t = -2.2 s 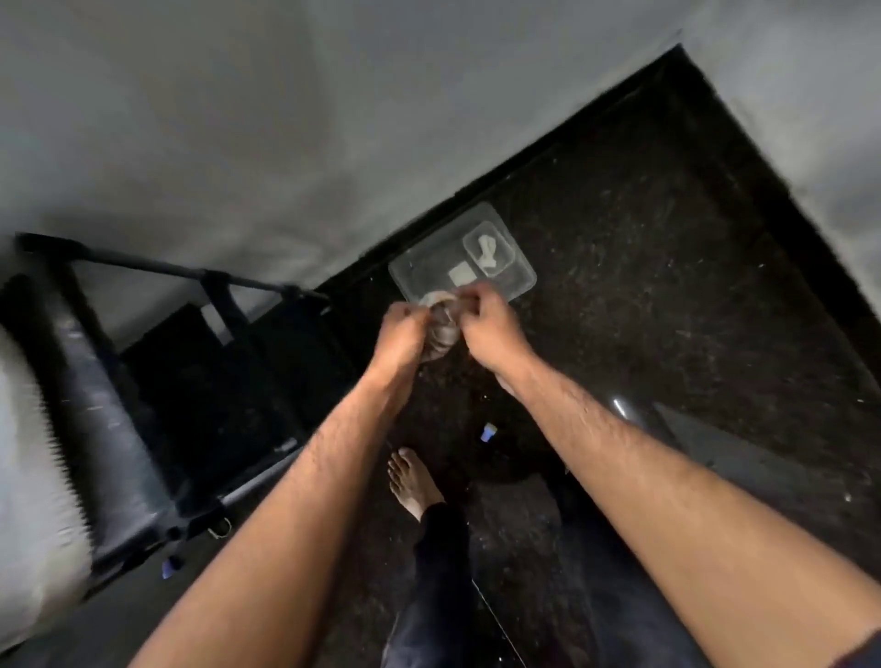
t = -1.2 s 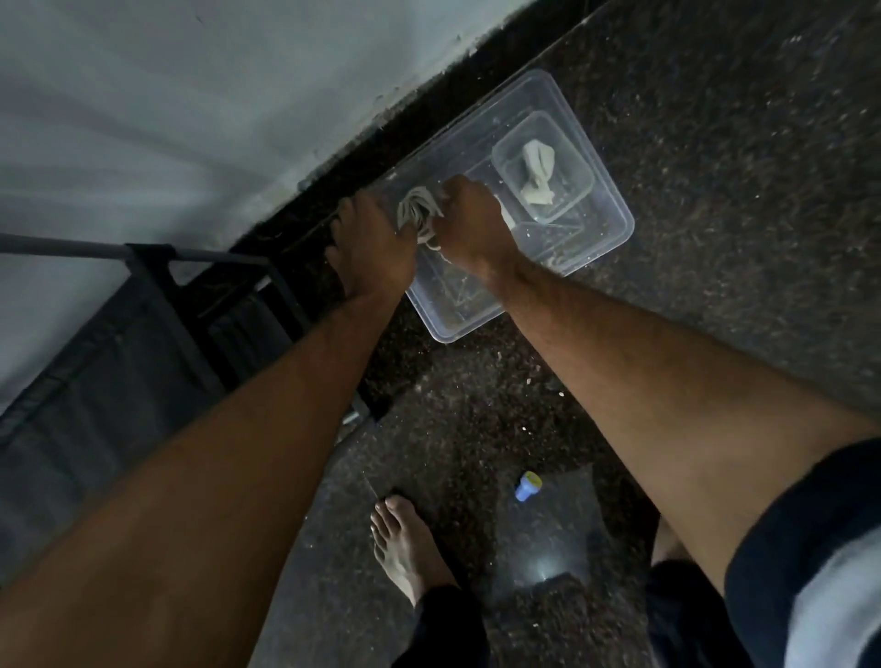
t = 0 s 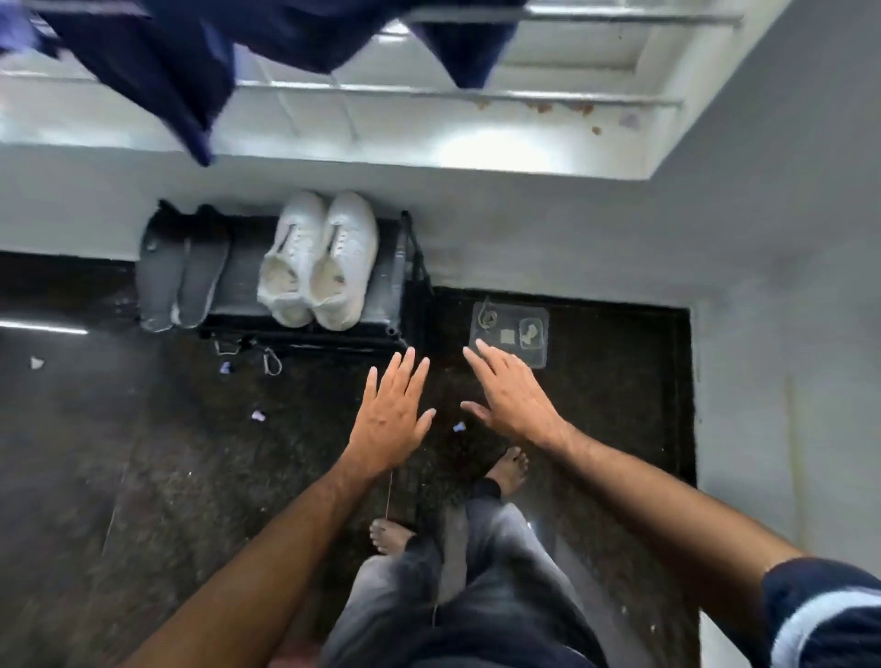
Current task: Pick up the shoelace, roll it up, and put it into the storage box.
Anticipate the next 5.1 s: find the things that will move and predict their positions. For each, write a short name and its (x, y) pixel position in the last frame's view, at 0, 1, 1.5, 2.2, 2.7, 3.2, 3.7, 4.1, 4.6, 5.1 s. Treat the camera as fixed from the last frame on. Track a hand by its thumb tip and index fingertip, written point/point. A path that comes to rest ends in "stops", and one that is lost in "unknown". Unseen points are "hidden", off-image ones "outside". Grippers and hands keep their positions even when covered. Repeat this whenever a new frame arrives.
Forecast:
white shoelace: (270, 361) (270, 361) (270, 361) (263, 347) (268, 346) (203, 352) (107, 335) (65, 341) (94, 377) (249, 439)
left hand: (429, 416)/(419, 365) (26, 462)/(8, 440) (56, 374)/(51, 359) (203, 386)/(203, 379) (211, 389)/(215, 382) (125, 360)/(134, 347) outside outside outside outside/(5, 549)
right hand: (465, 404)/(471, 347) (91, 404)/(80, 369) (83, 373)/(92, 359) (238, 376)/(248, 368) (243, 383)/(253, 376) (133, 333)/(126, 334) outside outside outside outside

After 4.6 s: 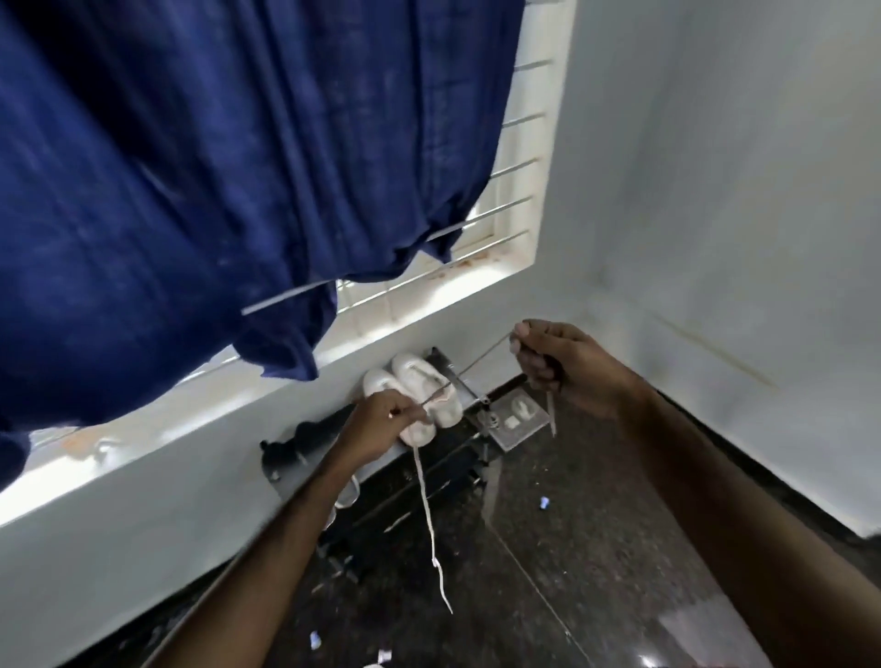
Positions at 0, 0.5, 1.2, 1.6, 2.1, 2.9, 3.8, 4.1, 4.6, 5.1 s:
white shoelace: (417, 448) (544, 382) (576, 310) (601, 270) (594, 254) (580, 257) (568, 251) (570, 247) (577, 253) (566, 241)
left hand: (430, 412)/(433, 423) (579, 303)/(573, 324) (590, 248)/(598, 263) (623, 199)/(641, 212) (603, 184)/(638, 187) (584, 197)/(609, 203) (584, 206)/(606, 215) (572, 218)/(587, 227) (595, 213)/(615, 228) (584, 196)/(613, 203)
right hand: (515, 328)/(511, 351) (568, 297)/(583, 310) (608, 230)/(598, 234) (618, 227)/(616, 231) (605, 261)/(621, 274) (599, 256)/(604, 270) (587, 243)/(601, 248) (598, 184)/(597, 196) (597, 203)/(608, 212) (593, 261)/(605, 262)

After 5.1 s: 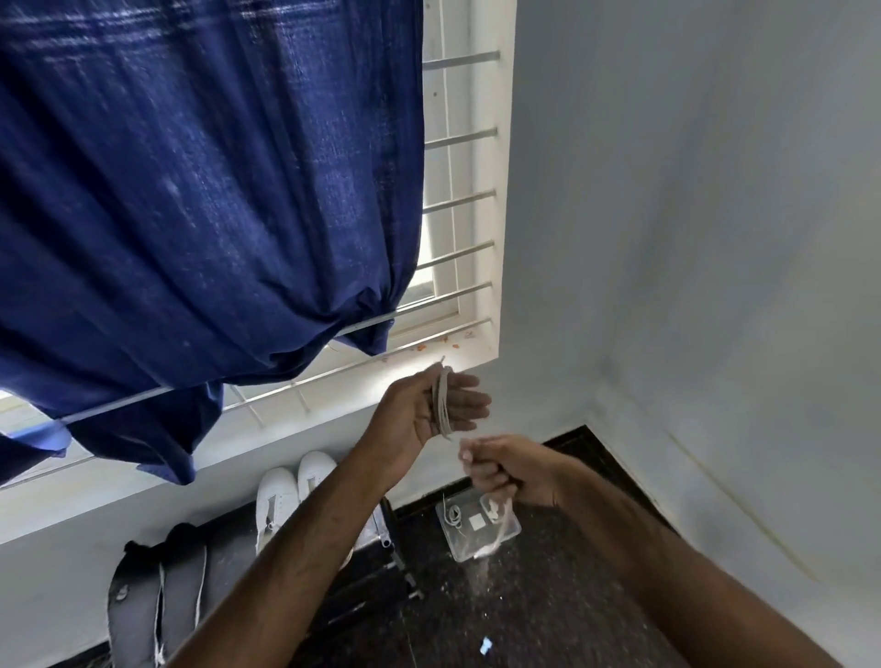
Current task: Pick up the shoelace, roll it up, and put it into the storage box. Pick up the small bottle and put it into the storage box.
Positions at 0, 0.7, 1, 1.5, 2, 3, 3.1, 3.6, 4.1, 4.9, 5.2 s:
white shoelace: (442, 404) (436, 405) (445, 413) (446, 416) (448, 411) (453, 451) (452, 452) (467, 485) (472, 517) (461, 506) (465, 509)
left hand: (438, 367)/(478, 386) (435, 372)/(469, 391) (443, 385)/(470, 402) (445, 382)/(478, 406) (439, 386)/(462, 391) (448, 442)/(470, 438) (446, 442)/(467, 439) (471, 490)/(483, 478) (474, 507)/(469, 504) (465, 513)/(469, 510) (462, 514)/(458, 508)
right hand: (465, 448)/(472, 462) (467, 418)/(475, 438) (463, 349)/(460, 372) (471, 376)/(473, 395) (461, 395)/(448, 383) (457, 442)/(461, 444) (453, 445)/(460, 446) (470, 483)/(472, 479) (478, 508)/(479, 506) (473, 500)/(471, 496) (471, 500)/(471, 497)

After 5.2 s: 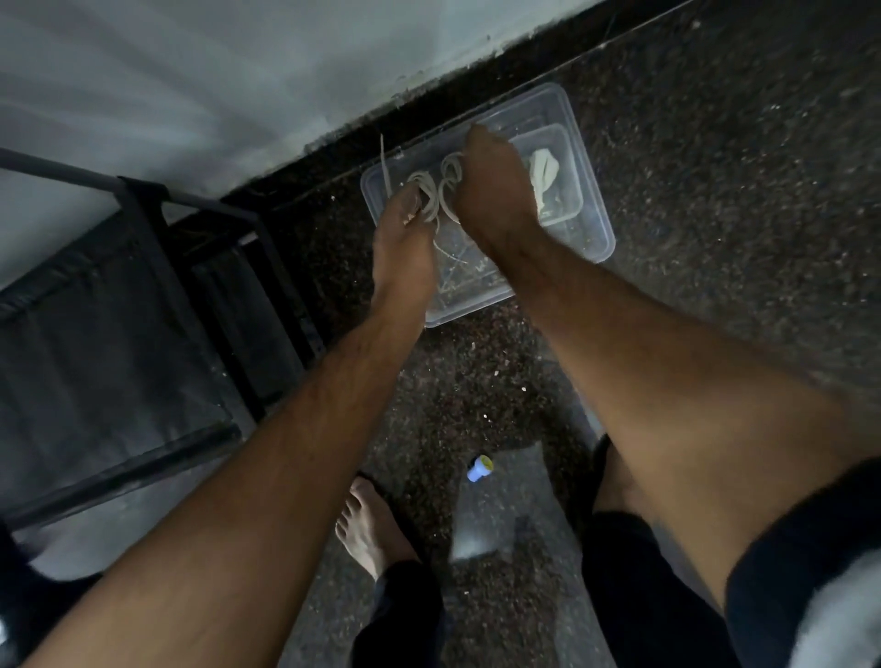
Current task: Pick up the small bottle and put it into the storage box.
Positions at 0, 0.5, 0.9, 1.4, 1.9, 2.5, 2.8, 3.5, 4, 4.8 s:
small blue bottle: (479, 468) (479, 468) (474, 471) outside hidden hidden outside outside outside outside
small blue bottle: (12, 560) (12, 560) (12, 560) (12, 560) (12, 560) (12, 560) (12, 560) (12, 560) (16, 562) outside
small pink bottle: (118, 610) (118, 610) (118, 610) (118, 610) (118, 610) (118, 610) (118, 610) (118, 610) outside outside
left hand: (432, 220)/(424, 193) (441, 470)/(451, 420) (435, 483)/(430, 421) outside/(328, 635) unknown
right hand: (467, 167)/(469, 153) (501, 486)/(489, 458) (485, 477)/(475, 461) outside unknown

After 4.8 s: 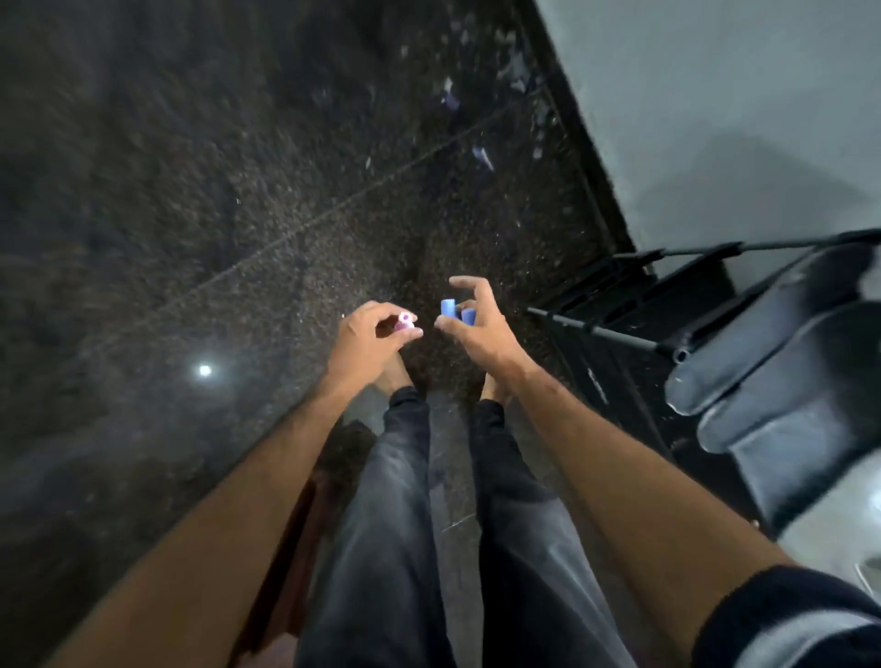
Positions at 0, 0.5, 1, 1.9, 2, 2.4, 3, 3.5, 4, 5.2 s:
small blue bottle: (468, 317) (729, 518) outside outside outside (686, 575) hidden hidden (681, 555) (672, 534)
small blue bottle: (449, 310) (692, 494) outside outside outside (688, 569) (672, 526) stops
small pink bottle: (405, 322) (617, 444) outside outside outside (683, 548) (665, 517) (667, 522) stops
left hand: (416, 337)/(411, 322) (617, 462)/(637, 451) outside outside outside/(777, 662) (682, 548)/(681, 536) (665, 513)/(665, 504) (665, 510)/(667, 508) (659, 515)/(667, 521) (667, 535)/(671, 521)
right hand: (440, 319)/(448, 290) (671, 506)/(671, 478) outside outside outside (682, 568)/(683, 574) (671, 525)/(674, 523) (666, 523)/(669, 524) (682, 552)/(681, 553) (668, 546)/(670, 533)

